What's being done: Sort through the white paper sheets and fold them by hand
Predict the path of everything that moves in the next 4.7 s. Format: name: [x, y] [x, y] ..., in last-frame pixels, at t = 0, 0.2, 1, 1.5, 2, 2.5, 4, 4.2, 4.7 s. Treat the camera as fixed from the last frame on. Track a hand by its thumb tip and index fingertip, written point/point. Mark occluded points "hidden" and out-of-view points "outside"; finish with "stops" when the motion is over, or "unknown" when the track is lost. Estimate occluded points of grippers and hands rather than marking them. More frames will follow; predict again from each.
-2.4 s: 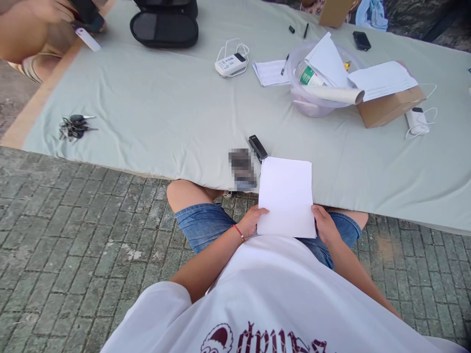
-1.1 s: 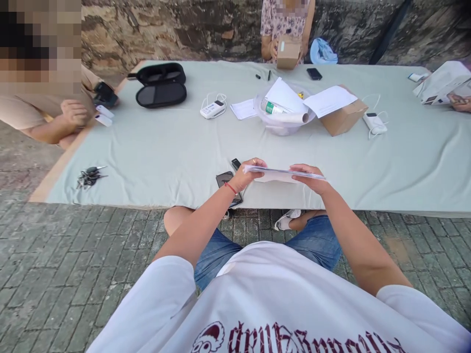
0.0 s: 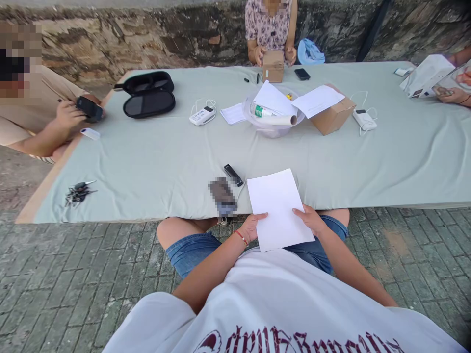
stack of white paper sheets: [280, 209] [279, 206] [284, 217] [282, 218] [280, 219] stops
left hand: [270, 216]/[273, 212] [269, 216]/[272, 211] [274, 225]/[276, 217] [271, 218]/[273, 218] [268, 219]/[269, 218] [267, 220]/[269, 219] [260, 216]/[267, 222] stops
right hand: [293, 210]/[289, 207] [293, 208]/[289, 205] [269, 176]/[266, 176] [270, 179]/[266, 182] [271, 181]/[258, 179] [270, 176]/[264, 175] [266, 182]/[263, 180] [267, 182]/[264, 181] [275, 181]/[272, 182]

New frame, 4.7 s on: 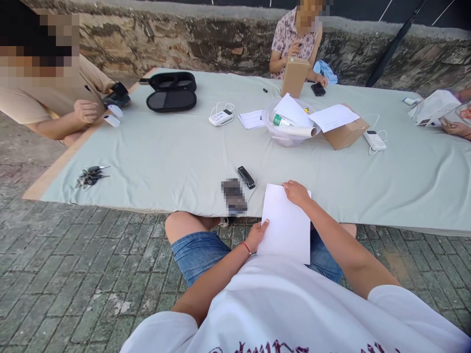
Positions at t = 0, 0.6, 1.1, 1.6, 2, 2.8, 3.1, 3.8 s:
right hand: [286, 188]/[282, 189] [316, 217]/[311, 223] [306, 225]/[303, 230] [305, 226]/[302, 232] [310, 218]/[307, 216] [300, 189]/[296, 189] [299, 191]/[295, 191] [274, 195]/[260, 190]

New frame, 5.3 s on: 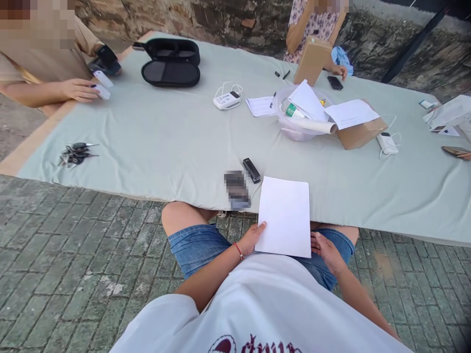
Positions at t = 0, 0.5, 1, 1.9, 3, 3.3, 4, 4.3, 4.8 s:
left hand: [268, 223]/[271, 228] [258, 225]/[261, 227] [241, 222]/[237, 207] [237, 210]/[229, 201] [260, 222]/[266, 225] [266, 226]/[270, 229] [269, 230]/[271, 230] [267, 230]/[269, 231] [268, 233]/[268, 238]
right hand: [317, 232]/[309, 234] [297, 227]/[294, 225] [299, 227]/[296, 224] [301, 227]/[298, 223] [297, 227]/[295, 226] [294, 228]/[291, 226] [302, 227]/[299, 228] [301, 231]/[297, 228] [301, 232]/[296, 228]

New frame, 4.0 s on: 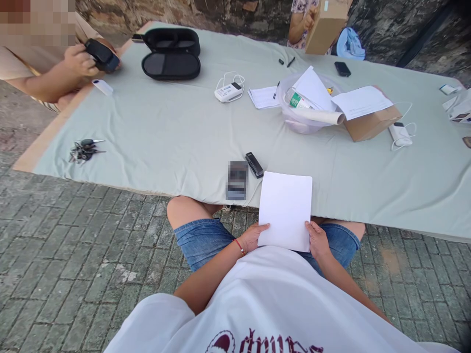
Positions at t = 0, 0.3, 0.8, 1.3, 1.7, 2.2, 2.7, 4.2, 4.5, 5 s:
stack of white paper sheets: [285, 211] [284, 210] [287, 205] [287, 205] [292, 201] stops
left hand: [272, 225]/[274, 224] [270, 225]/[273, 225] [271, 228]/[271, 232] [271, 227]/[271, 236] [264, 226]/[264, 234] [234, 196]/[233, 191] [239, 194]/[234, 184] [264, 218]/[265, 227] [267, 223]/[266, 229] [267, 225]/[260, 231]
right hand: [306, 222]/[303, 223] [305, 226]/[300, 223] [305, 227]/[300, 223] [304, 232]/[299, 231] [308, 227]/[303, 227] stops

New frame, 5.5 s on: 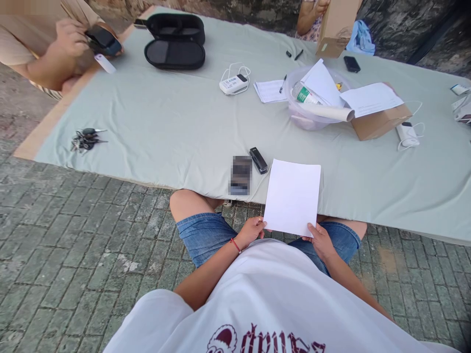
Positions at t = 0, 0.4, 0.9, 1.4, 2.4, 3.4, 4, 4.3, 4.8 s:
stack of white paper sheets: [292, 198] [291, 198] [292, 199] [291, 198] [306, 201] [292, 205] [293, 207] [304, 205] [295, 206]
left hand: [269, 222]/[267, 226] [269, 222]/[267, 227] [269, 223]/[267, 227] [270, 223]/[262, 227] [269, 212]/[269, 209] [269, 209]/[270, 217] [268, 210]/[264, 216] [268, 212]/[262, 207] [269, 211]/[269, 216]
right hand: [308, 223]/[304, 219] [313, 221]/[310, 221] [308, 224]/[306, 219] [310, 222]/[308, 218] [334, 223]/[334, 218] [310, 229]/[307, 224] [313, 228]/[311, 224] [329, 225]/[329, 220] [315, 226]/[312, 220]

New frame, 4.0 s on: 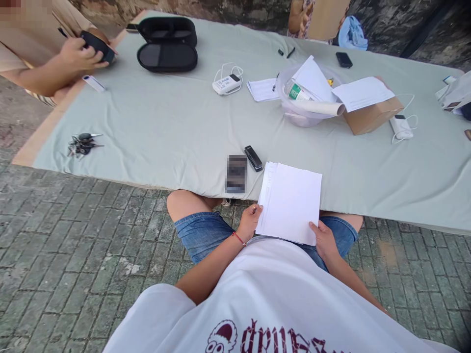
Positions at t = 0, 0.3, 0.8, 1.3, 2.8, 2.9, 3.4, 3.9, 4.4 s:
stack of white paper sheets: [289, 203] [300, 201] [290, 202] [294, 200] [300, 197] [298, 197] [285, 201] [298, 199] [282, 200]
left hand: [264, 206]/[260, 213] [264, 209]/[259, 204] [265, 207]/[266, 212] [264, 207]/[259, 207] [262, 209]/[256, 203] [262, 209]/[256, 201] [263, 209]/[259, 215] [261, 207]/[255, 203] [257, 203]/[259, 207]
right hand: [310, 222]/[308, 219] [325, 219]/[325, 214] [311, 220]/[308, 215] [318, 218]/[318, 215] [328, 214]/[330, 209] [326, 214]/[328, 208] [306, 217]/[303, 215] [335, 213]/[330, 216] [305, 211]/[302, 216]

